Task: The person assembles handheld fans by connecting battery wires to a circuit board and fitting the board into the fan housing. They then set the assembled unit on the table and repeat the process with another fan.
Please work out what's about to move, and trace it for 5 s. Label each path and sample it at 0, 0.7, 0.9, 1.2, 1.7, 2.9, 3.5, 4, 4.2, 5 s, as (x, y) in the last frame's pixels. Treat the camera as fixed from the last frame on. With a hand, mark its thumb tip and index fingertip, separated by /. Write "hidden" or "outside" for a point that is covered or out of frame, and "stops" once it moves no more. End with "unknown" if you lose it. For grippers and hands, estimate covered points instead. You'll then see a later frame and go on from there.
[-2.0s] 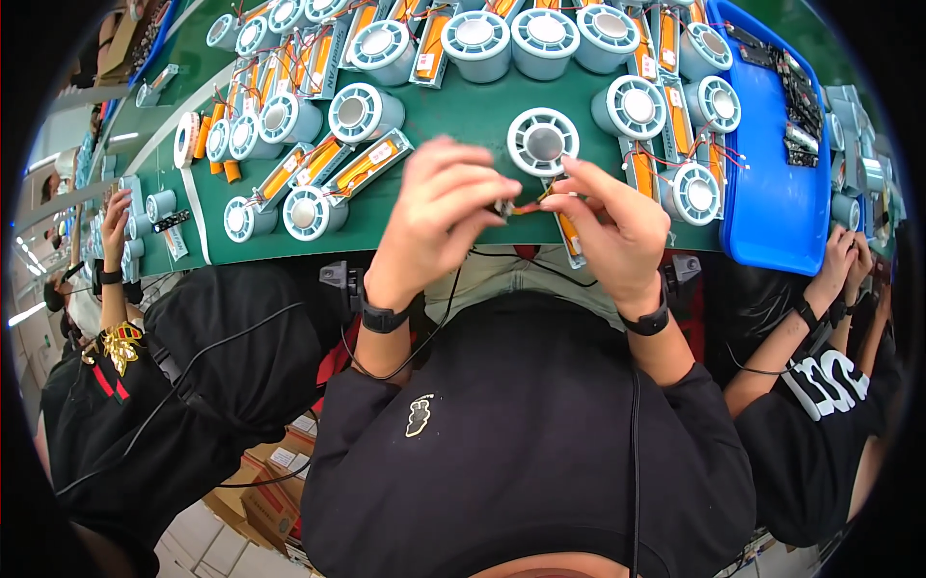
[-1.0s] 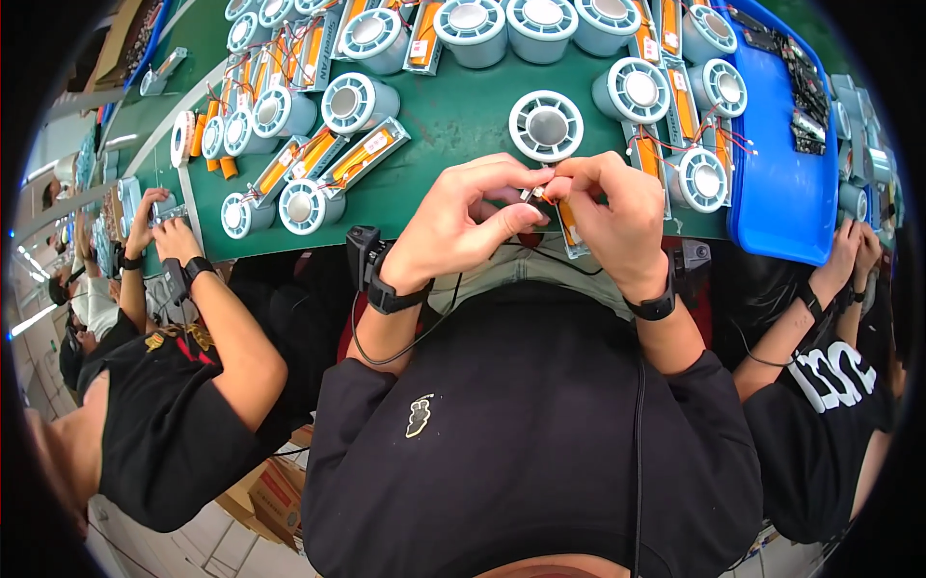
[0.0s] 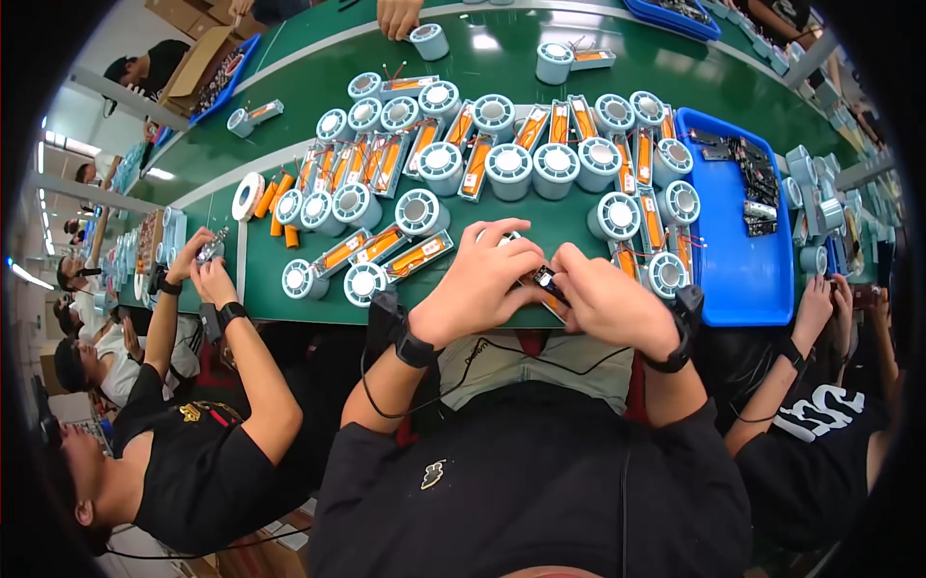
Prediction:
light blue handheld fan housing with battery: (524, 260) (514, 258) (515, 251) (511, 255) (520, 255) (509, 258) (515, 258) (410, 31) (387, 70) (457, 57)
black circuit board: (550, 282) (536, 288) (538, 288) (568, 280) (567, 277) (487, 297) (504, 304) (448, 22) (409, 55) (519, 29)
light blue handheld fan housing with battery: (618, 228) (618, 228) (618, 228) (618, 228) (618, 228) (618, 228) (618, 228) (618, 228) (618, 228) (566, 252)
left hand: (528, 286)/(533, 279) (530, 288)/(533, 280) (526, 287)/(526, 277) (514, 286)/(518, 275) (515, 285)/(523, 278) (520, 294)/(509, 291) (525, 288)/(519, 285) (417, 47)/(424, 38) (397, 63)/(397, 62) (553, 275)/(571, 268)
right hand: (554, 276)/(562, 278) (560, 297)/(558, 267) (559, 298)/(553, 265) (561, 294)/(562, 265) (548, 295)/(552, 264) (570, 309)/(559, 277) (577, 301)/(565, 275) (581, 305)/(560, 290) (562, 306)/(550, 294) (765, 230)/(761, 217)

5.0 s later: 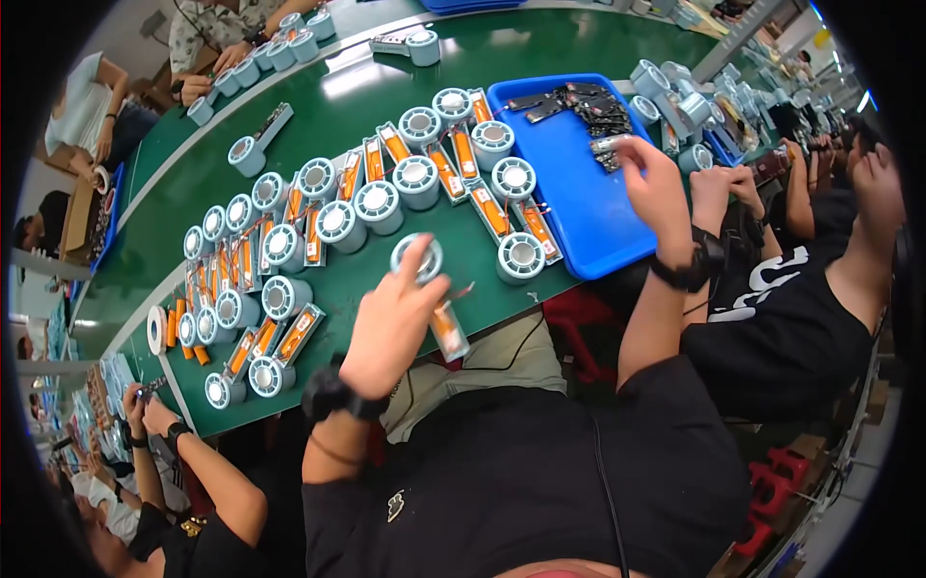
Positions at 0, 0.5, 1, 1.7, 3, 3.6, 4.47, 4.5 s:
light blue handheld fan housing with battery: (424, 275) (388, 297) stops
black circuit board: (608, 146) (486, 237) (335, 360) (385, 339) (394, 326) (400, 330) hidden hidden
left hand: (422, 300)/(435, 287) (388, 356)/(393, 314) (364, 359)/(348, 332) (382, 343)/(381, 322) (390, 334)/(395, 316) (401, 336)/(403, 318) (399, 338)/(410, 327) (398, 338)/(410, 326)
right hand: (625, 159)/(615, 149) (613, 149)/(609, 140) (472, 319)/(460, 300) (401, 329)/(395, 320) (406, 323)/(405, 322) (411, 327)/(411, 324) (404, 338)/(417, 316) (404, 337)/(417, 314)

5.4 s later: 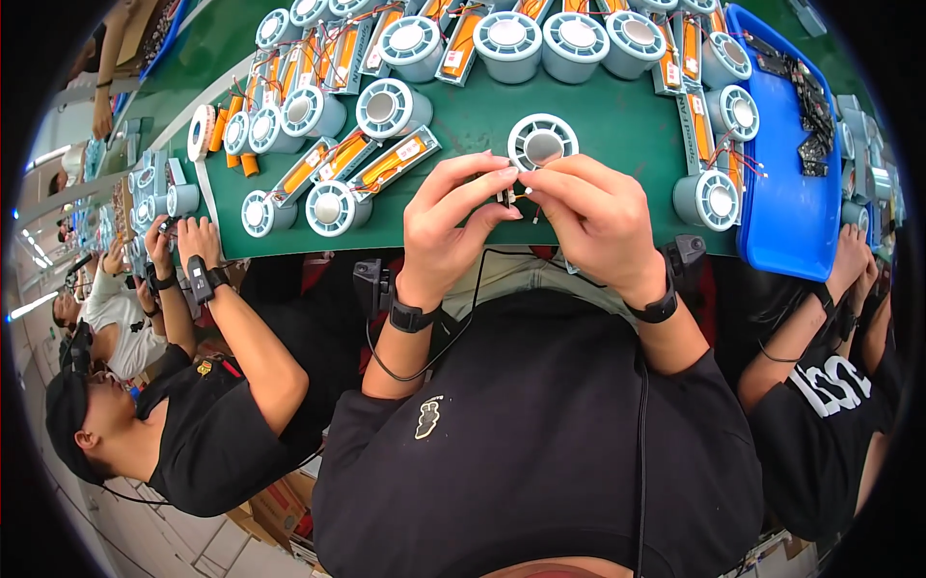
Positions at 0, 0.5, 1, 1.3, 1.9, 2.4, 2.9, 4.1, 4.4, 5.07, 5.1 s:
black circuit board: (508, 197) (520, 202) (524, 204) (529, 206) (503, 207) (484, 208) (500, 205) (492, 204) (493, 203) hidden hidden
left hand: (515, 208)/(514, 170) (522, 215)/(523, 176) (529, 218)/(528, 178) (535, 221)/(531, 178) (529, 225)/(535, 190) (481, 211)/(489, 179) (498, 217)/(505, 181) (494, 210)/(499, 175) (492, 208)/(497, 171) (498, 196)/(498, 172) (496, 196)/(497, 172)
right hand: (533, 191)/(530, 175) (544, 198)/(532, 182) (549, 205)/(533, 190) (556, 207)/(538, 191) (560, 213)/(545, 205) (524, 227)/(543, 220) (535, 226)/(551, 221) (533, 214)/(534, 204) (533, 215)/(537, 211) (527, 217)/(527, 206) (526, 216)/(526, 205)

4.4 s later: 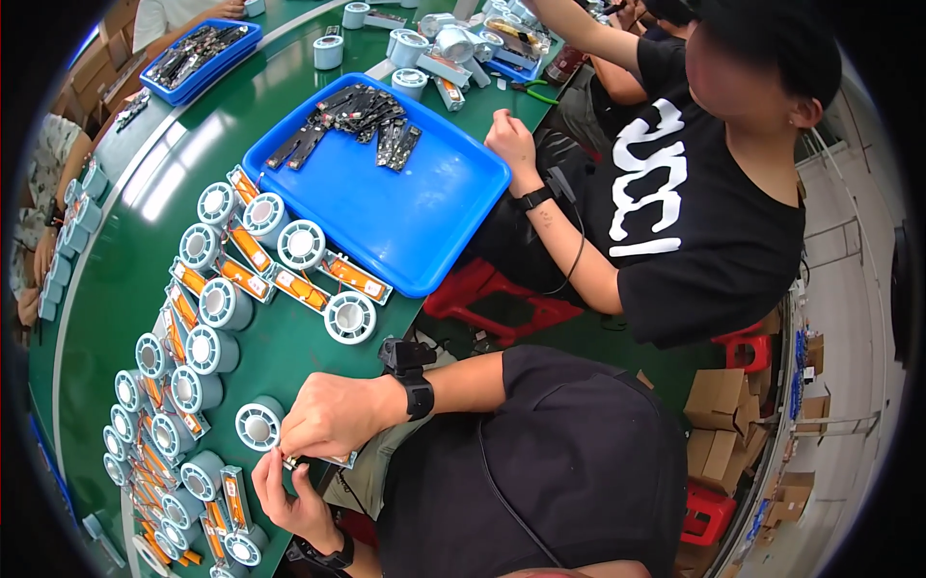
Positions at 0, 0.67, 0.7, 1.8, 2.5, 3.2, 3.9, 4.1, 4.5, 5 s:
black circuit board: (292, 462) hidden hidden (261, 472) (304, 465) (294, 461) stops
left hand: (297, 463)/(272, 447) (292, 454)/(271, 449) (291, 455)/(271, 450) (266, 468)/(242, 459) (310, 473)/(291, 455) (301, 462)/(280, 446) (302, 463)/(285, 448) stops

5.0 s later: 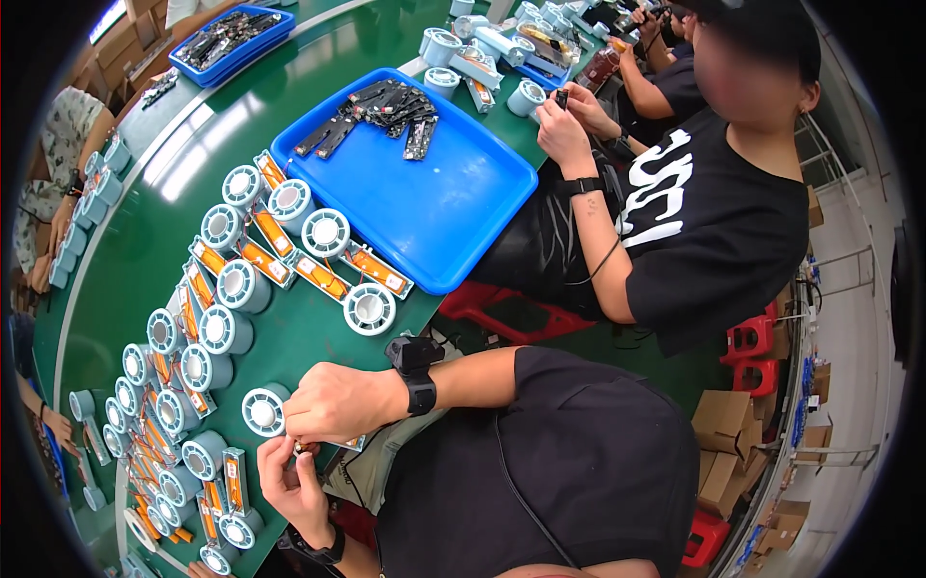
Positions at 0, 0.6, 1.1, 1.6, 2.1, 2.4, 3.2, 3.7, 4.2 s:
light blue handheld fan housing with battery: (272, 415) (272, 415) (272, 415) (279, 410) (273, 418) (274, 414) (261, 431) (255, 433) (132, 262)
black circuit board: (301, 448) (303, 448) (266, 465) (305, 443) (286, 430) (293, 424) (283, 436) (283, 442) (154, 226)
left hand: (301, 452)/(292, 438) (305, 449)/(297, 435) (317, 450)/(304, 436) (314, 414)/(308, 398) (303, 416)/(296, 409) (296, 423)/(295, 409) (302, 426)/(298, 421) (294, 425)/(290, 424) (144, 267)/(134, 260)
right hand: (305, 441)/(312, 429) (305, 436)/(307, 422) (329, 431)/(334, 414) (353, 419)/(347, 402) (328, 406)/(310, 390) (332, 412)/(313, 396) (335, 410)/(314, 394) (341, 390)/(316, 385) (336, 397)/(321, 393)

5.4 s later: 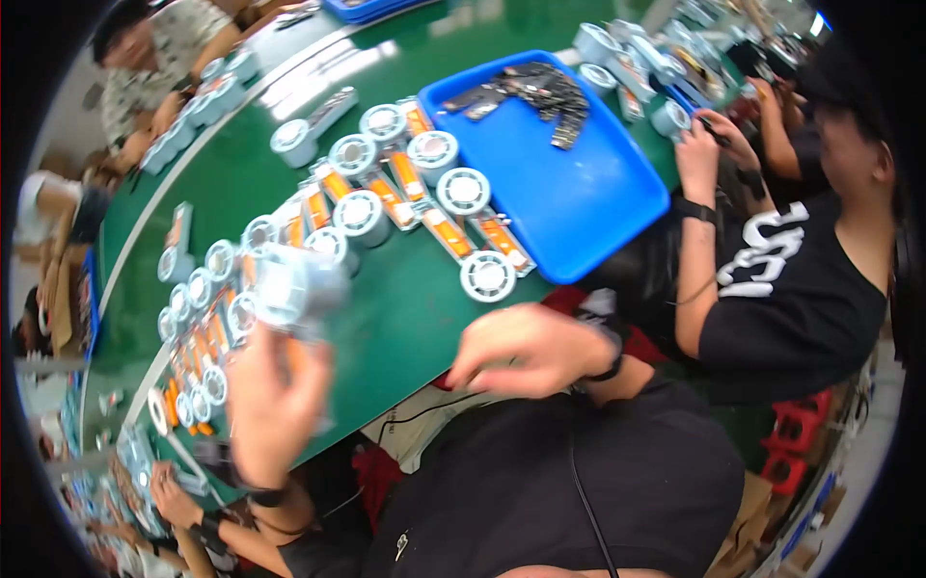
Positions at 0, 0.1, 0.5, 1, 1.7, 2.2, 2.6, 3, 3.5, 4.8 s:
light blue handheld fan housing with battery: (297, 296) (333, 367) (369, 344) (372, 336) (372, 336) (371, 334) (456, 253) (531, 153) (503, 200) (503, 200)
black circuit board: hidden hidden hidden (503, 90) (432, 323) (423, 334) stops
light blue handheld fan with wired circuit board: (175, 256) (175, 256) (175, 256) (162, 270) (148, 223) (157, 332) (284, 434) (324, 434) (321, 424) (317, 432)
left hand: (307, 353)/(278, 311) (361, 397)/(315, 351) (404, 359)/(330, 345) (195, 242)/(183, 252) (169, 230)/(144, 217) (188, 314)/(150, 275) (294, 426)/(261, 384) (332, 423)/(331, 385) (374, 405)/(356, 391) (353, 409)/(354, 404)
right hand: (473, 378)/(455, 372) (511, 269)/(489, 260) (502, 119)/(482, 112) (520, 119)/(515, 112) (449, 335)/(440, 323) (392, 421)/(368, 389) (519, 354)/(505, 337) (578, 210)/(564, 206) (394, 376)/(368, 379) (390, 395)/(376, 379)

